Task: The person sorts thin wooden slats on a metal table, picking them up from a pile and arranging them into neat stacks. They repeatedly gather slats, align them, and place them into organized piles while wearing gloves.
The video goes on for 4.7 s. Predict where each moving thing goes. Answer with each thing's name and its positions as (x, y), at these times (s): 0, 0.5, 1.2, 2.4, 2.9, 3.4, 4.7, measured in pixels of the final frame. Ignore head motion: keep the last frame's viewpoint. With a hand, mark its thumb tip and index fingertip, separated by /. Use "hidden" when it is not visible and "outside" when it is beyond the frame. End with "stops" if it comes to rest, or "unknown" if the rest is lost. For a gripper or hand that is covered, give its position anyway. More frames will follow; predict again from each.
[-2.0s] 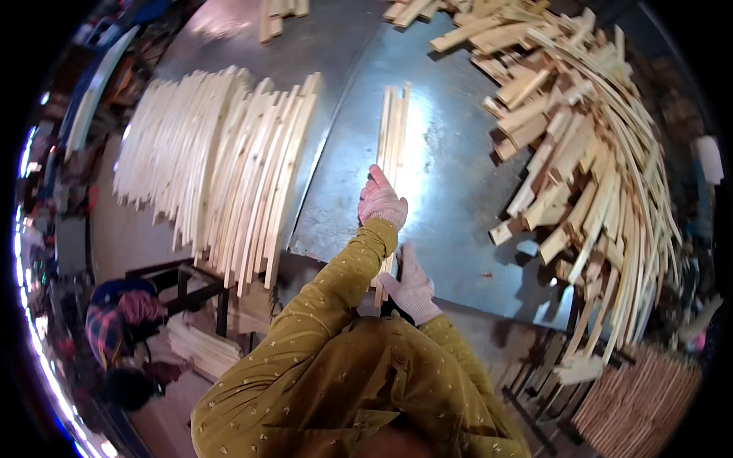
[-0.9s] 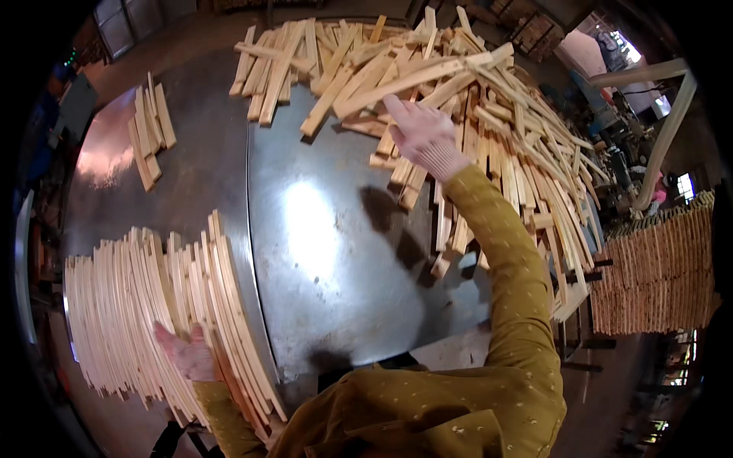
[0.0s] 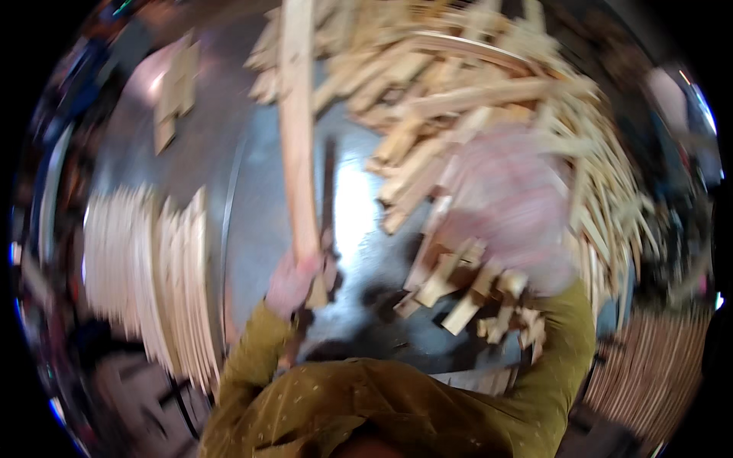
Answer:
wide wooden slat: (298, 126) (270, 157) (377, 162) (251, 278) (237, 342) (198, 386) (125, 387)
pair of wooden slats: hidden hidden hidden (325, 233) (325, 233) (313, 237) (207, 305)
left hand: (321, 252)/(330, 243) (282, 197)/(301, 201) (346, 230)/(364, 219) (286, 346)/(277, 321) (230, 348)/(217, 338) (235, 391)/(241, 387) (159, 390)/(159, 386)
right hand: (443, 235)/(426, 211) (409, 312)/(382, 307) (530, 166)/(549, 155) (284, 310)/(297, 290) (335, 296)/(329, 277) (321, 284)/(320, 265) (192, 330)/(191, 316)

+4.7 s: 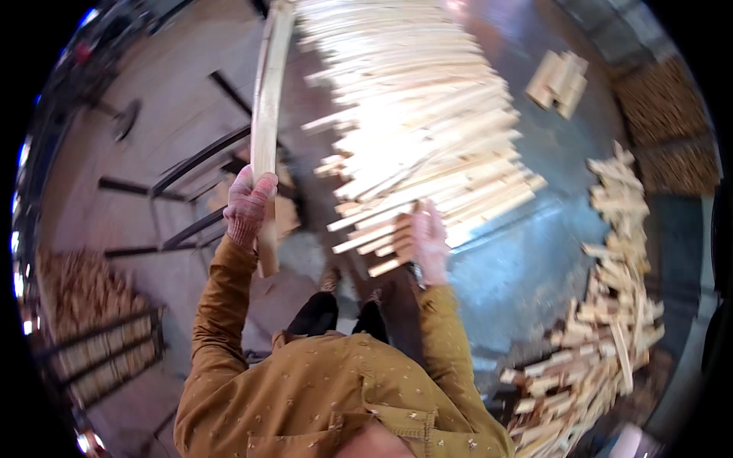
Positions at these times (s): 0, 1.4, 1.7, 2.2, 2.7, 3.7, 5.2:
wide wooden slat: (266, 126) (286, 158) (286, 158) hidden hidden hidden hidden
knotty wooden slat: hidden hidden hidden (576, 454) (608, 411) (585, 379) (562, 333)
reddish wooden slat: hidden hidden hidden hidden (622, 402) (541, 359) hidden
left hand: (265, 180)/(264, 173) (257, 155)/(249, 152) (312, 201)/(311, 192) (569, 379)/(566, 372) (563, 409)/(560, 390) (537, 384)/(529, 378) (499, 330)/(503, 299)
right hand: (417, 214)/(421, 201) (361, 398)/(366, 395) (510, 386)/(538, 383) (588, 412)/(589, 411) (625, 388)/(626, 388) (609, 376)/(613, 380) (500, 379)/(513, 373)

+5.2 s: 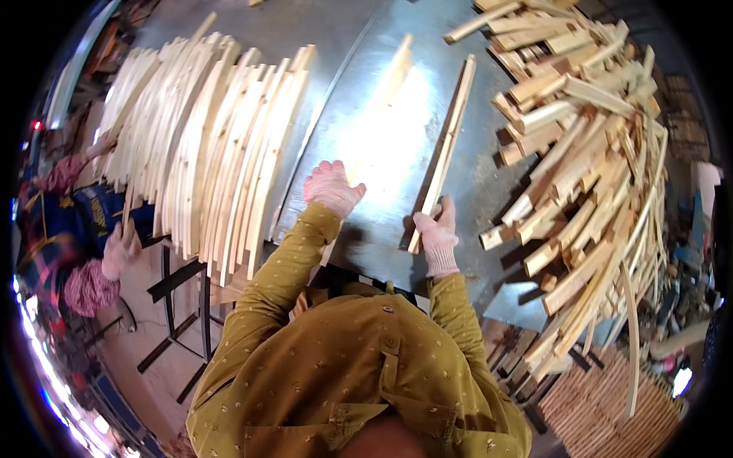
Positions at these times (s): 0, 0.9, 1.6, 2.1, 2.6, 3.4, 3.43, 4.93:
knotty wooden slat: (369, 137) (142, 140) (115, 97) hidden hidden hidden hidden hidden
bundle of aligned wooden slats: (444, 151) (368, 149) (357, 118) (347, 112) (336, 135) (355, 127) (353, 129) (345, 142)
thin wooden slat: hidden hidden (558, 104) (448, 191) (395, 135) hidden hidden hidden
light wooden slat: hidden hidden hidden (512, 157) (512, 157) (451, 167) (446, 169) hidden
long wooden slat: hidden hidden hidden hidden (516, 86) (516, 86) (516, 86) (462, 113)
left hand: (358, 188)/(333, 165) (150, 162)/(142, 161) (337, 199)/(324, 159) (346, 158)/(319, 123) (340, 160)/(313, 134) (355, 186)/(326, 147) (354, 186)/(325, 147) (344, 221)/(316, 170)
right hand: (420, 218)/(442, 196) (413, 210)/(425, 189) (532, 100)/(576, 121) (446, 230)/(468, 223) (377, 229)/(390, 214) (421, 186)/(465, 172) (418, 189)/(462, 174) (429, 131)/(445, 95)

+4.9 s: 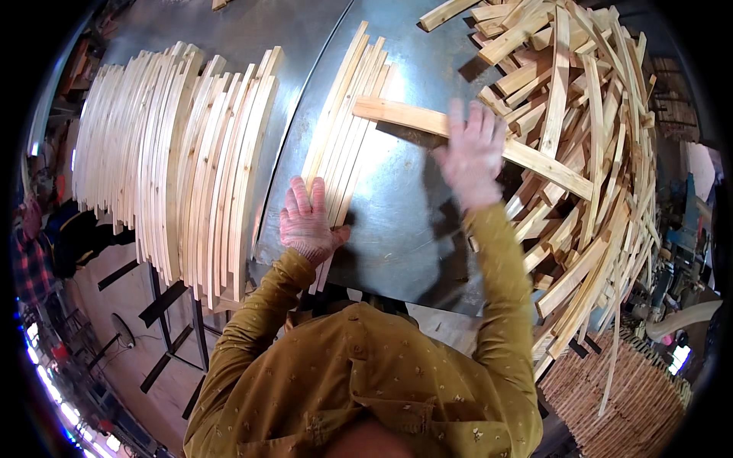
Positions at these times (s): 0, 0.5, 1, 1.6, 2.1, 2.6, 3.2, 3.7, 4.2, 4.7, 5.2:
bundle of aligned wooden slats: (344, 149) (348, 149) (354, 143) (334, 156) (351, 150) (341, 142) (347, 184) (294, 165) (259, 181) stops
long wooden slat: (475, 136) (368, 143) (376, 154) hidden hidden hidden hidden hidden hidden hidden hidden
pale wooden slat: hidden hidden hidden (124, 154) (119, 140) hidden hidden hidden hidden hidden hidden
narrow wooden slat: hidden hidden hidden hidden hidden hidden hidden hidden (227, 152) (138, 134) (133, 169)
left hand: (342, 231)/(314, 180) (354, 235)/(314, 187) (351, 220)/(318, 190) (136, 192)/(129, 188) (135, 170)/(125, 160) (350, 214)/(310, 165) (336, 198)/(347, 186) (274, 231)/(258, 211) (230, 248)/(209, 209) (128, 206)/(114, 197) (132, 165)/(119, 162)
right hand: (434, 144)/(453, 108) (365, 130)/(386, 154) (405, 40)/(404, 33) (374, 166)/(399, 152) (316, 182)/(375, 154) (369, 196)/(370, 186) (365, 197)/(386, 158) (296, 221)/(335, 178) (212, 208)/(222, 155) (195, 94)/(166, 68) (300, 168)/(327, 140)

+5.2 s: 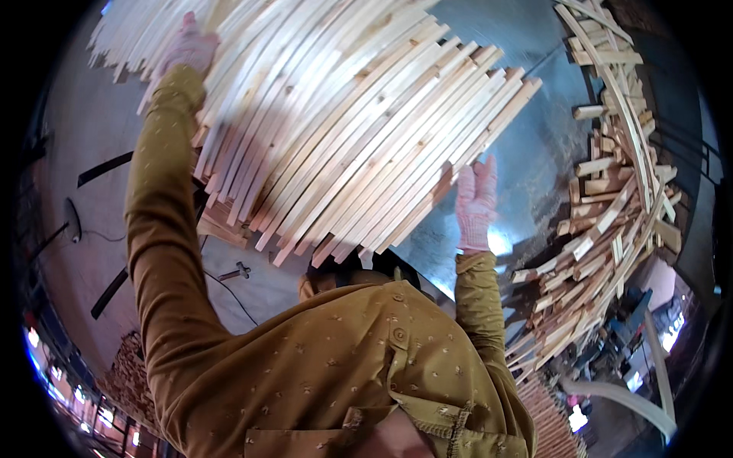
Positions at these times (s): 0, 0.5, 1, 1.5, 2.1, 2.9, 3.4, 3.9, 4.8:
bundle of aligned wooden slats: (435, 166) (435, 166) (418, 176) (453, 162) (372, 108) (318, 124) (318, 124) (318, 124) hidden
narrow wooden slat: (197, 34) (142, 108) (142, 108) (142, 108) (142, 108) (131, 54) (122, 234) (165, 190) (165, 190)
left hand: (207, 30)/(186, 17) (128, 160)/(112, 172) (305, 257)/(323, 242) (422, 188)/(394, 147) (350, 115)/(310, 114) (131, 92)/(119, 95) (146, 243)/(146, 252) (110, 232)/(112, 219) (281, 76)/(289, 52)
right hand: (463, 170)/(489, 158) (458, 160)/(473, 152) (462, 160)/(475, 144) (458, 172)/(485, 153) (390, 118)/(436, 103) (385, 126)/(427, 109) (398, 117)/(408, 113) (430, 152)/(442, 137) (389, 146)/(447, 126)

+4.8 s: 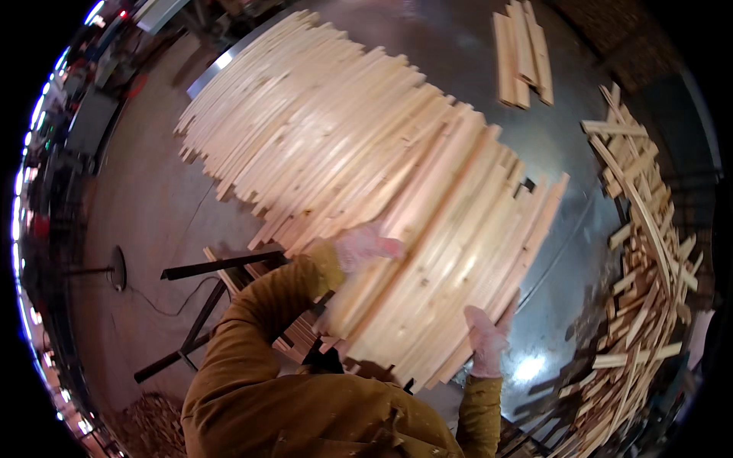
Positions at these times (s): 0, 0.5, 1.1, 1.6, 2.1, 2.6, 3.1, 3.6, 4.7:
wide bundle of wooden slats: (441, 258) (429, 249) (282, 108) (275, 115) (275, 115) (275, 115) (275, 115) (275, 115) hidden
tan wooden slat: hidden hidden (487, 270) (487, 270) (506, 300) (502, 281) hidden hidden hidden
bundle of wooden slats: hidden hidden hidden (448, 270) (448, 270) (444, 275) (461, 278) (465, 281) (380, 184)
left hand: (400, 249)/(395, 217) (384, 242)/(374, 199) (246, 92)/(236, 82) (275, 131)/(275, 109) (338, 313)/(307, 293) (346, 326)/(346, 328) (410, 275)/(391, 243) (446, 272)/(403, 242) (341, 132)/(319, 125)
right hand: (476, 310)/(515, 287) (457, 299)/(493, 274) (298, 109)/(345, 93) (474, 226)/(516, 215) (501, 284)/(531, 274) (484, 275)/(505, 262) (485, 285)/(511, 267) (489, 287)/(514, 267) (400, 180)/(434, 154)

